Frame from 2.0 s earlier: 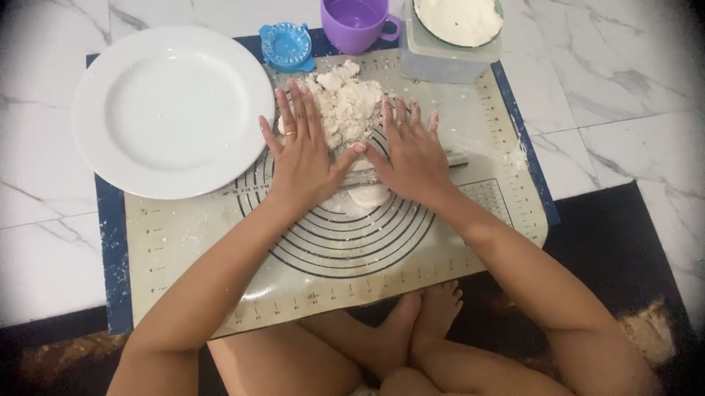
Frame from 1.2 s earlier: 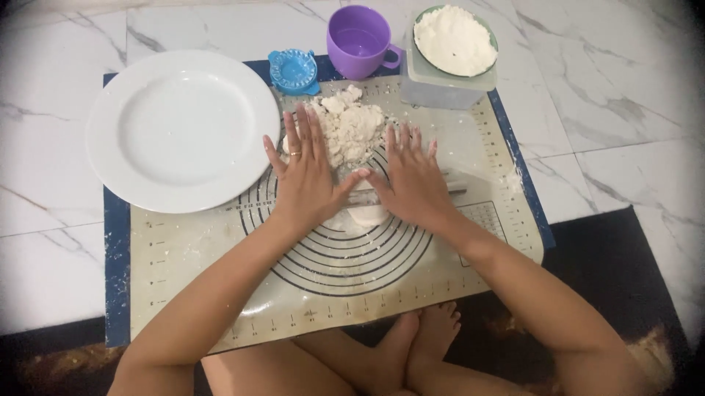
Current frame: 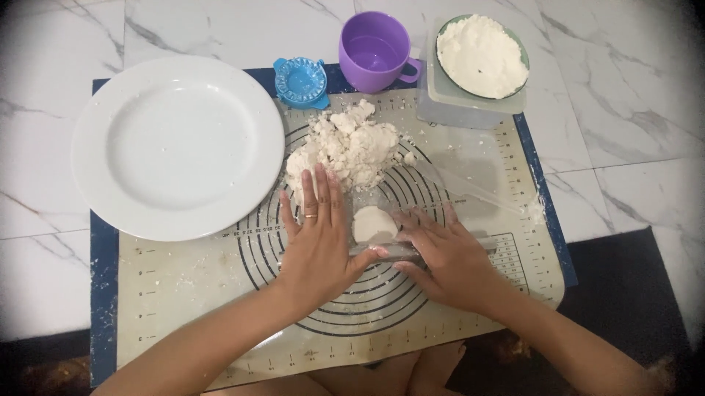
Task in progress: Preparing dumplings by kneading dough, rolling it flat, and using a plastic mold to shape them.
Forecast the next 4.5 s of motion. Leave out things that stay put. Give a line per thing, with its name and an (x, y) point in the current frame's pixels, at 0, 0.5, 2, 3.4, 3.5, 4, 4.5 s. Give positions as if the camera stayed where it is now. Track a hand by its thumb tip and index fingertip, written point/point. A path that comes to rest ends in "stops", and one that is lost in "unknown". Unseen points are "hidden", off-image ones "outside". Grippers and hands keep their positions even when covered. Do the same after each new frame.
metal rolling pin: (399, 252) (396, 248) (385, 244) (384, 225) (383, 228) (382, 233) (379, 239)
left hand: (390, 248)/(336, 182) (388, 232)/(338, 178) (380, 215)/(335, 164) (378, 191)/(324, 132) (383, 202)/(334, 141) (390, 211)/(343, 153) (395, 232)/(349, 161)
right hand: (395, 266)/(399, 238) (392, 228)/(406, 187) (371, 221)/(403, 174) (373, 188)/(389, 131) (378, 196)/(391, 141) (375, 207)/(393, 149) (372, 216)/(398, 159)

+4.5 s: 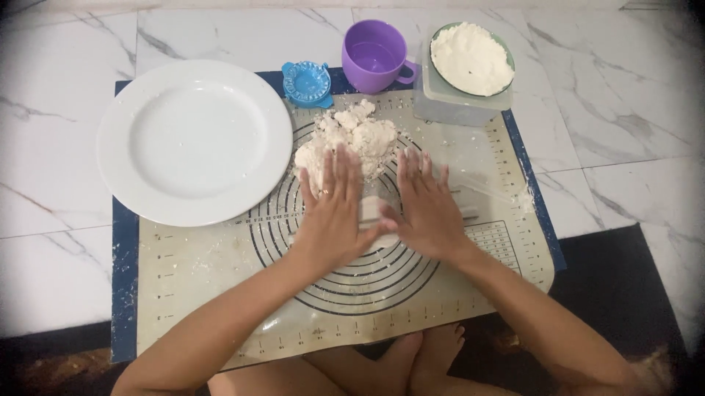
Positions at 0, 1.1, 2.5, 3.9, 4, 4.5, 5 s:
metal rolling pin: (383, 225) (382, 225) (363, 132) (347, 134) (349, 134) (348, 136) (352, 144)
clear plastic knife: (486, 187) (486, 187) (450, 186) (359, 172) (369, 144) (361, 166) (367, 166)
left hand: (398, 217)/(354, 154) (394, 217)/(350, 159) (331, 161)/(344, 169) (316, 152)/(337, 167) (318, 154)/(338, 168) (319, 158)/(337, 172) (320, 164)/(338, 157)
right hand: (377, 204)/(400, 153) (384, 219)/(396, 159) (449, 176)/(457, 175) (347, 170)/(358, 176) (363, 143)/(375, 159) (352, 162)/(361, 171) (366, 157)/(370, 162)

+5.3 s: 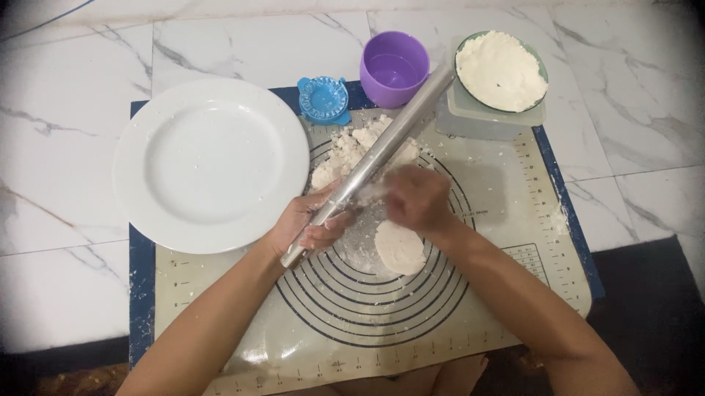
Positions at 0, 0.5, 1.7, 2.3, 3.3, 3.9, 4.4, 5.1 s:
metal rolling pin: (369, 164) (368, 159) (376, 150) (371, 146) (365, 159) (359, 162) stops
flat dough disc: (400, 247) (400, 247) (400, 247) (400, 247) (400, 247) (402, 247) (401, 246) (382, 228)
clear plastic knife: (381, 191) (381, 190) (383, 181) (402, 173) (431, 203) (422, 209) (415, 218) hidden
left hand: (332, 187)/(357, 176) (335, 182)/(357, 174) (341, 182)/(355, 169) (350, 193)/(353, 160) (351, 192)/(337, 169) (393, 243)/(392, 221) (400, 250)/(387, 217) (382, 218)/(375, 205)
right hand: (385, 183)/(384, 188) (384, 181)/(383, 187) (390, 178)/(389, 177) (382, 170)/(415, 173) (441, 206)/(433, 192) (423, 216)/(417, 207) (420, 232)/(413, 229) (437, 177)/(432, 177)

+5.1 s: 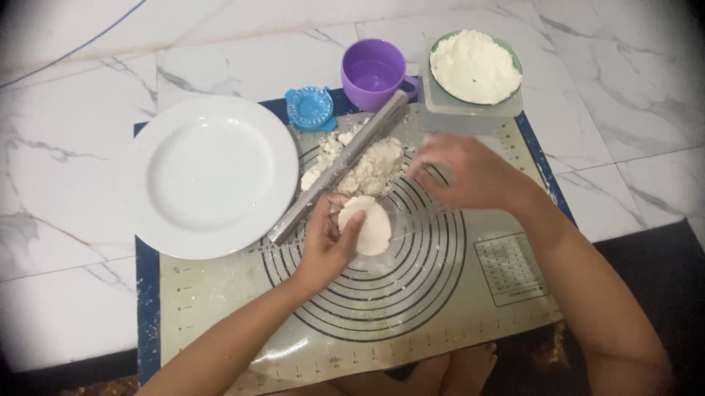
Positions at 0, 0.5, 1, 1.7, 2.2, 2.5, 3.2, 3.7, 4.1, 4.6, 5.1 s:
flat dough disc: (366, 225) (306, 197) (328, 205) (374, 226) (391, 230) (386, 231) (386, 235) (383, 238) (386, 195) (383, 219) (378, 219)
blue plastic dumpling mold: (311, 109) (304, 113) (378, 182) (392, 237) (392, 237) (392, 237) (388, 234) (386, 232) (385, 187) (379, 209) (374, 208)
left hand: (364, 215)/(357, 204) (289, 205)/(276, 198) (315, 204)/(302, 206) (375, 227)/(359, 220) (374, 222)/(367, 211) (366, 223)/(361, 215) (371, 229)/(363, 215) (394, 248)/(366, 204) (374, 220)/(371, 210) (368, 221)/(372, 223) (362, 215)/(371, 218)
right hand: (413, 173)/(410, 174) (318, 141)/(300, 90) (387, 210)/(363, 150) (380, 234)/(376, 211) (401, 220)/(397, 208) (396, 222)/(394, 208) (397, 219)/(399, 198) (387, 225)/(397, 203) (394, 175)/(400, 162) (392, 195)/(382, 194) (392, 195)/(381, 202)

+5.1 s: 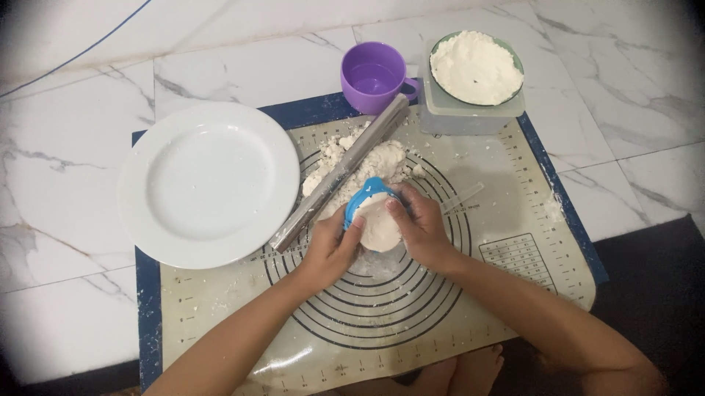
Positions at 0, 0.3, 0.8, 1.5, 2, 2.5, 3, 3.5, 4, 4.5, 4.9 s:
flat dough disc: (378, 223) (376, 230) (377, 234) (371, 223) (374, 227) (370, 223) (365, 220) (352, 212) (360, 218) (361, 222) (367, 232)
blue plastic dumpling mold: (373, 212) (374, 218) (375, 221) (367, 211) (369, 214) (365, 211) (362, 209) (349, 204) (353, 217) (355, 222) (359, 231)
left hand: (362, 220)/(371, 223) (361, 218)/(371, 221) (363, 216)/(373, 223) (352, 208)/(362, 223) (357, 211)/(363, 226) (348, 210)/(358, 222) (345, 214)/(354, 215) (321, 202)/(349, 211) (345, 255)/(361, 202) (356, 231)/(359, 219) (362, 239)/(363, 229)
right hand: (392, 199)/(381, 206) (380, 209)/(382, 211) (382, 209)/(383, 219) (390, 200)/(383, 217) (388, 200)/(384, 215) (392, 199)/(375, 214) (384, 213)/(375, 222) (379, 217)/(365, 208) (376, 239)/(365, 229) (377, 257)/(396, 184) (374, 258)/(380, 203)

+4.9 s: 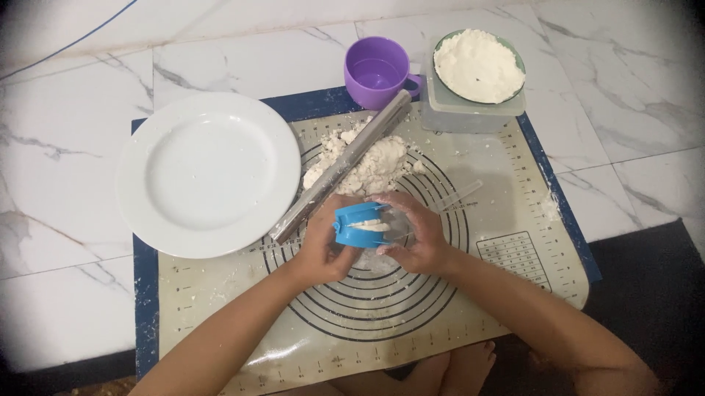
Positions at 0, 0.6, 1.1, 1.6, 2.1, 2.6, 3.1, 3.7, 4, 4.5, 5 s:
flat dough disc: (369, 225) (364, 220) (368, 217) (367, 215) (366, 210) hidden hidden hidden hidden (347, 227) (355, 205)
blue plastic dumpling mold: (361, 224) (356, 221) (360, 221) (360, 221) (357, 218) (352, 228) (351, 228) (349, 223) (338, 221) (346, 227) (356, 203)
left hand: (365, 232)/(366, 222) (372, 230)/(363, 214) (372, 228)/(363, 222) (371, 227)/(362, 227) (371, 221)/(362, 223) (356, 233)/(359, 234) (356, 234)/(358, 235) (351, 226)/(356, 220) (339, 222)/(350, 216) (335, 232)/(351, 210) (376, 228)/(360, 181)
right hand: (375, 252)/(382, 198) (377, 239)/(382, 199) (383, 230)/(384, 206) (381, 225)/(388, 212) (376, 225)/(379, 208) (372, 247)/(353, 221) (364, 241)/(351, 220) (368, 230)/(355, 216) (368, 232)/(360, 225) (360, 242)/(367, 217) (377, 217)/(382, 205)

